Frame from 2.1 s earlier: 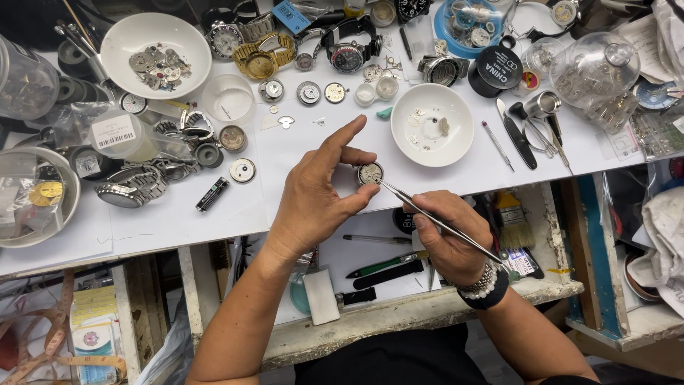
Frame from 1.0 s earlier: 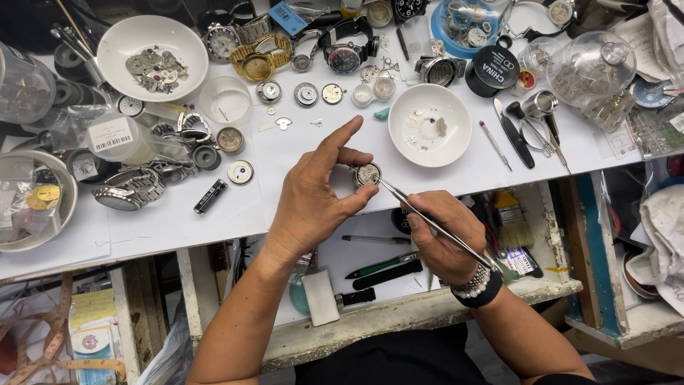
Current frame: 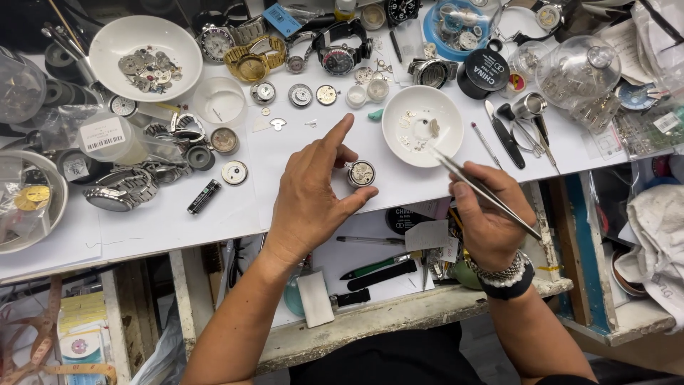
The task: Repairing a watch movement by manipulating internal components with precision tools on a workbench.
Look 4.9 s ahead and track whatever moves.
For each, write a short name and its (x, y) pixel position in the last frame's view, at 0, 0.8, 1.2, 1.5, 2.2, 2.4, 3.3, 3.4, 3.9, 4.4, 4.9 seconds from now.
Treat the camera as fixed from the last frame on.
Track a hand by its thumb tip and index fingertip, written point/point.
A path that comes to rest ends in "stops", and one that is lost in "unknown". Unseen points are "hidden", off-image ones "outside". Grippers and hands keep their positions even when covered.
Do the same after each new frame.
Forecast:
steel tweezers: (487, 196) (566, 190) (487, 117) (451, 106) stops
thin precision screwdriver: (487, 148) (487, 148) (486, 150) (485, 151) (484, 154) (494, 162) (377, 154) (378, 154) (378, 155) (370, 156) (373, 157)
left hand: (373, 192)/(348, 122) (364, 189)/(338, 116) (370, 186)/(335, 111) (373, 188)/(331, 110) (366, 185)/(336, 111) (366, 187)/(337, 113) stops
right hand: (459, 183)/(471, 164) (558, 175)/(544, 170) (478, 116)/(483, 97) (455, 106)/(459, 91) (492, 159)/(502, 163) (499, 169)/(512, 154) (381, 159)/(394, 130) (378, 159)/(393, 130) (379, 159)/(391, 131) (379, 156)/(379, 137) (384, 159)/(388, 138)

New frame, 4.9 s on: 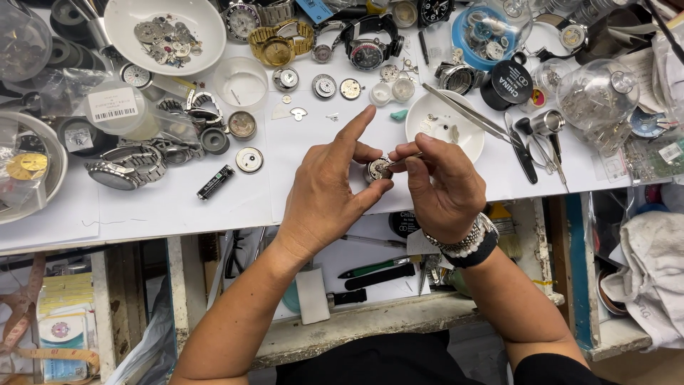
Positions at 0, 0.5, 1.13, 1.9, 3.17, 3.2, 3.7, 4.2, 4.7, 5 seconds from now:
steel tweezers: (471, 114) (471, 114) (471, 114) (471, 114) (471, 114) (471, 114) (472, 114) (537, 171) (447, 219) (445, 218)
thin precision screwdriver: (406, 158) (405, 160) (392, 157) (399, 159) (492, 164) (489, 168) (503, 158) (518, 148) stops
right hand: (412, 161)/(423, 140) (412, 162)/(418, 144) (399, 159)/(406, 141) (408, 146)/(415, 128) (481, 160)/(498, 155) (481, 165)/(491, 165) (477, 123)/(486, 100) (520, 156)/(531, 152) (427, 210)/(436, 195) (424, 207)/(434, 193)

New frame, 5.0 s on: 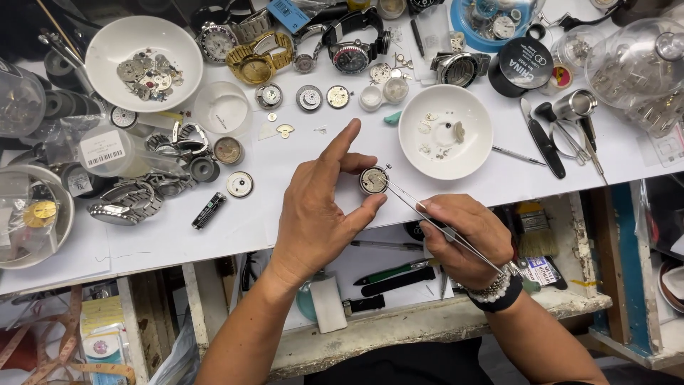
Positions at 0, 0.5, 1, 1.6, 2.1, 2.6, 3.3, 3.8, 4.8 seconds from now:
steel tweezers: (450, 231) (476, 225) (490, 217) (484, 240) (455, 228) (454, 225) (444, 239) (431, 243) (450, 227)
right hand: (424, 222)/(431, 208) (453, 211)/(458, 200) (472, 204)/(484, 193) (459, 234)/(468, 214) (428, 223)/(435, 205) (429, 221)/(434, 203) (425, 229)/(424, 220) (420, 230)/(416, 228) (434, 222)/(440, 214)

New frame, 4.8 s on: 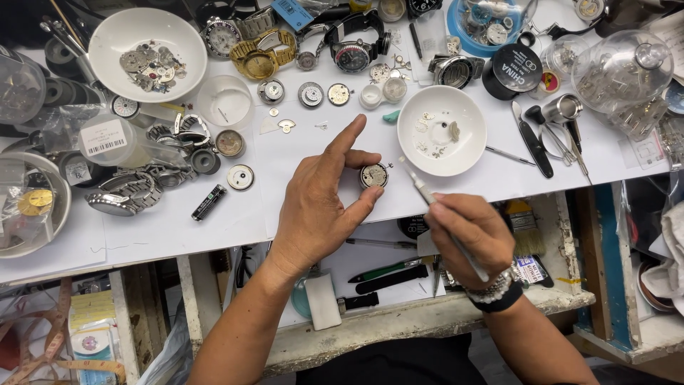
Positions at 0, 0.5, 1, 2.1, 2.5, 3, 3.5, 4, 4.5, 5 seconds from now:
steel tweezers: (446, 221) (514, 203) (506, 120) (463, 111) stops
thin precision screwdriver: (511, 156) (511, 156) (511, 156) (511, 156) (511, 156) (507, 168) (477, 169) (397, 167) (389, 166) (383, 169)
left hand: (377, 191)/(360, 123) (370, 197)/(361, 122) (376, 196)/(353, 122) (385, 199)/(354, 120) (385, 202)/(352, 121) (384, 200)/(351, 119) stops
right hand: (430, 217)/(436, 208) (503, 200)/(505, 183) (508, 113)/(497, 96) (541, 302)/(522, 298) (512, 165)/(522, 151) (504, 159)/(507, 157) (485, 168)/(531, 137) (406, 166)/(432, 146) (403, 165)/(424, 143) (397, 169)/(412, 148)

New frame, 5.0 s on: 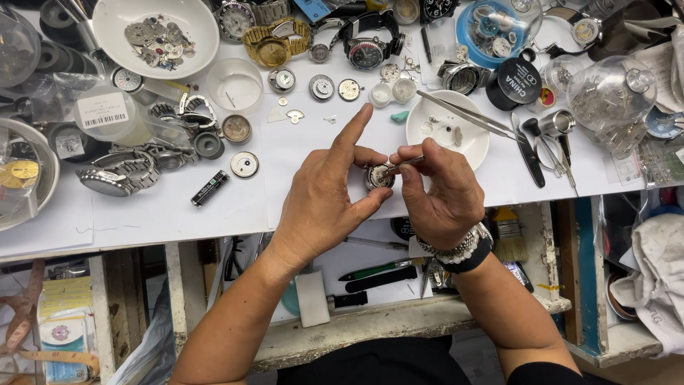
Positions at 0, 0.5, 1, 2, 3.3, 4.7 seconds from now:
thin precision screwdriver: (409, 163) (405, 164) (399, 164) (395, 171) stops
right hand: (408, 167)/(430, 146) (400, 169)/(424, 149) (393, 164)/(415, 144) (403, 159)/(416, 142) (410, 160)/(424, 138) (402, 163)/(422, 146)

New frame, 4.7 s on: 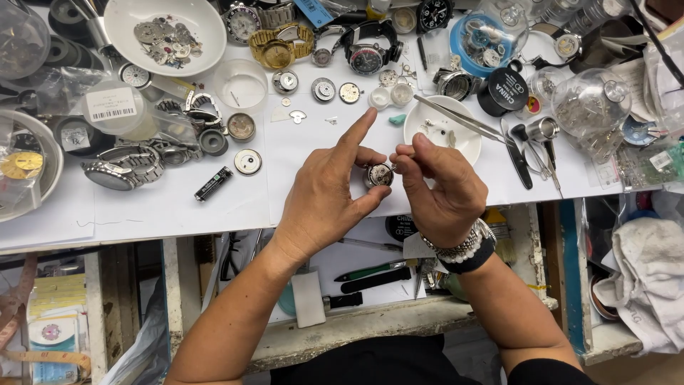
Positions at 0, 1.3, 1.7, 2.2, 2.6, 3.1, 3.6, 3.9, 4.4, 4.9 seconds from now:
left hand: (388, 193)/(373, 115) (385, 192)/(379, 134) (385, 192)/(380, 135) (384, 191)/(383, 145) (384, 192)/(383, 146) (384, 191)/(383, 145) (382, 191)/(381, 141) (381, 192)/(380, 140) (381, 193)/(380, 137) (384, 193)/(382, 134)
right hand: (401, 162)/(421, 144) (399, 167)/(426, 153) (399, 163)/(426, 154) (401, 157)/(432, 141) (405, 159)/(435, 143) (399, 160)/(428, 146) (399, 160)/(428, 145) (401, 162)/(419, 147) (410, 156)/(428, 141) (410, 155)/(423, 137)

